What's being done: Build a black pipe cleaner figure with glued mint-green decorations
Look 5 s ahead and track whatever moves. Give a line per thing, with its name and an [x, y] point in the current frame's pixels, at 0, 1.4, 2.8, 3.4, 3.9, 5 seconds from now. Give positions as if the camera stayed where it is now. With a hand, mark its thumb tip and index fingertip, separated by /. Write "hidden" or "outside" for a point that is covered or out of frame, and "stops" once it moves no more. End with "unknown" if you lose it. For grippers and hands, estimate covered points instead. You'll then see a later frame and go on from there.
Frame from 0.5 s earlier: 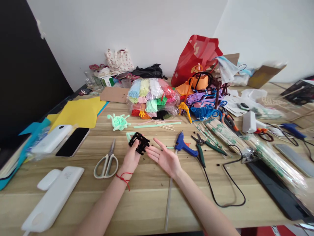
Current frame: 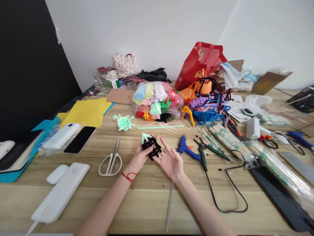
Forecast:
yellow paper sheet: [88, 112] [83, 109] [200, 123] [178, 119] [178, 119] [168, 123]
left hand: [153, 147]/[152, 135] [100, 116]/[98, 115] [137, 138]/[138, 136] [134, 137]/[138, 142] [141, 142]/[137, 140] [126, 147]/[133, 139]
right hand: [170, 147]/[160, 138] [164, 157]/[160, 151] [186, 140]/[188, 136] [182, 142]/[185, 140] [181, 142]/[184, 140] [176, 144]/[179, 142]

